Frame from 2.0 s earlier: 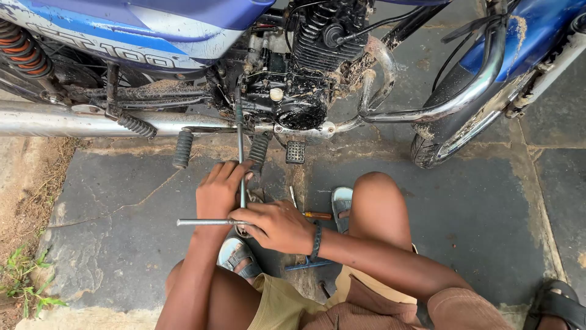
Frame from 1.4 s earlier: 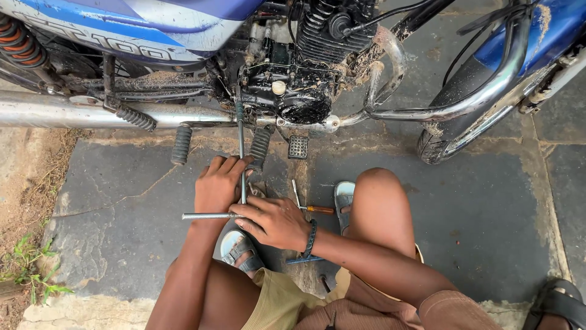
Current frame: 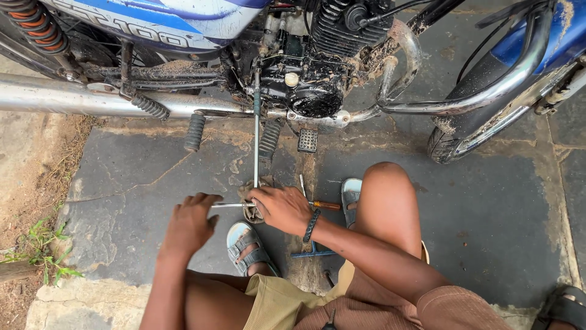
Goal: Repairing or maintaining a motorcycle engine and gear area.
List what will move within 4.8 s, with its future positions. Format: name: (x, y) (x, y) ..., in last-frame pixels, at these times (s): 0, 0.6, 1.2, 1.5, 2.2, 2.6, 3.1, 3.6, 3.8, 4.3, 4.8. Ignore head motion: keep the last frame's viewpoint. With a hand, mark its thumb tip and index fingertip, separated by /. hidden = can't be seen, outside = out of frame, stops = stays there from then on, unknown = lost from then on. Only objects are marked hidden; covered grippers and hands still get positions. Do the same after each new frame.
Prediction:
silver T-handle socket wrench: (256, 158) (254, 154) (232, 152) (241, 154) (257, 151) (246, 151) (254, 157) (266, 188) (255, 191) (262, 204) (271, 198)
left hand: (213, 215)/(216, 193) (260, 207)/(249, 196) (210, 178)/(244, 184) (220, 183)/(264, 189) (259, 209)/(258, 198) (230, 193)/(237, 180) (230, 195)/(246, 196) (266, 215)/(280, 217) (269, 212)/(280, 213) (36, 119)/(57, 105) (45, 116)/(54, 103)
right hand: (258, 205)/(252, 198) (289, 164)/(280, 158) (264, 171)/(256, 150) (255, 157)/(237, 152) (258, 162)/(250, 157) (251, 165)/(240, 159) (250, 168)/(236, 170) (274, 196)/(271, 214) (273, 206)/(275, 222) (274, 210)/(282, 218) (281, 205)/(294, 206)

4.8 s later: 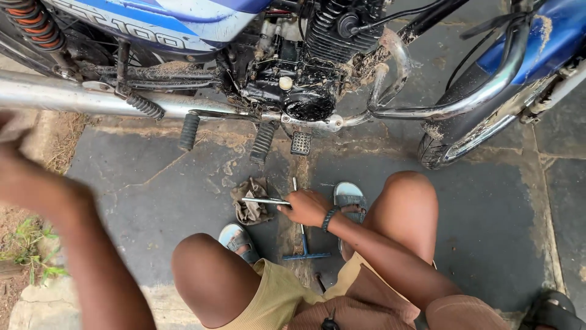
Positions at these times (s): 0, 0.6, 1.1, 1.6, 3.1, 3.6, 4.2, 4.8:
left hand: (48, 120)/(56, 107) (252, 94)/(251, 76) (257, 85)/(258, 77) (252, 87)/(256, 79) (255, 86)/(250, 79) stops

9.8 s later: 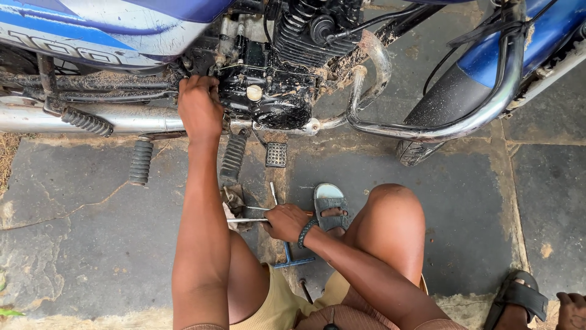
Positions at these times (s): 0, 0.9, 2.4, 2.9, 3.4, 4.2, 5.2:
silver T-handle socket wrench: (251, 220) (251, 219) (255, 213) (255, 213) (256, 214) (271, 218) (219, 192)
left hand: (211, 91)/(214, 82) (212, 88)/(217, 80) (215, 89)/(209, 83) (209, 90)/(214, 79) (208, 88)/(213, 82) (254, 229)/(237, 213) (218, 164)/(223, 149)
right hand: (264, 227)/(274, 224) (266, 225)/(274, 222) (270, 221)/(279, 220) (270, 221)/(280, 220) (269, 222)/(278, 220) (278, 233)/(285, 233) (230, 250)/(212, 241)

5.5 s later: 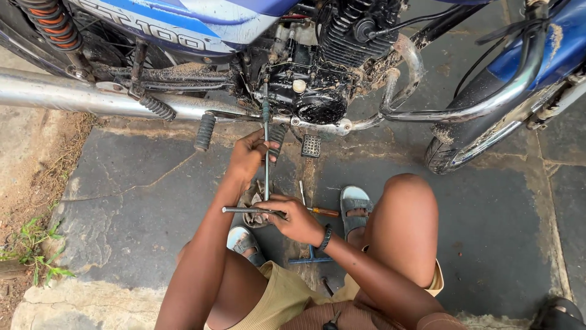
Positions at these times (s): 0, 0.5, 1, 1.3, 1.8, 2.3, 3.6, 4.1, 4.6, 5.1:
silver T-handle socket wrench: (266, 165) (262, 161) (268, 159) (267, 160) (249, 159) (253, 158) (262, 163) (264, 162) (261, 166) (265, 161)
left hand: (268, 145)/(268, 130) (230, 152)/(230, 146) (256, 223)/(263, 195) (262, 217)/(263, 188) (241, 201)/(236, 181) (253, 201)/(275, 221) (268, 221)/(259, 210) (280, 227)/(284, 188) (257, 232)/(248, 206) (281, 244)/(280, 184)
right hand: (266, 216)/(255, 206) (257, 219)/(250, 207) (265, 218)/(267, 195) (275, 206)/(271, 192) (269, 169)/(250, 152) (255, 161)/(246, 149) (263, 157)/(257, 148) (266, 154)/(259, 147) (264, 155)/(258, 150) (269, 160)/(263, 156)

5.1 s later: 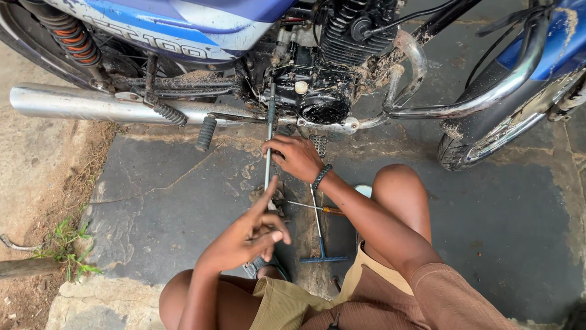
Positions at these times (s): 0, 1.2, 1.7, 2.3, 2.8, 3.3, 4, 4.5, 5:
silver T-handle socket wrench: (268, 158) (308, 175) (306, 173) (304, 174) (340, 181) (358, 187) (285, 278) (239, 284) (318, 226)
small metal bolt: hidden hidden hidden (277, 99) (272, 156) (248, 172) (253, 159) (249, 161) (237, 152)
left hand: (280, 237)/(278, 178) (270, 87)/(272, 81) (276, 84)/(278, 79) (272, 101)/(276, 92) (264, 168)/(264, 157) (248, 190)/(248, 178) (255, 173)/(254, 161) (251, 173)/(250, 159) (239, 166)/(237, 153)
right hand: (273, 156)/(267, 152) (307, 173)/(300, 170) (303, 174)/(298, 168) (301, 170)/(295, 169) (321, 181)/(317, 170) (351, 170)/(325, 170) (304, 286)/(299, 278) (295, 291)/(290, 287) (298, 239)/(310, 224)

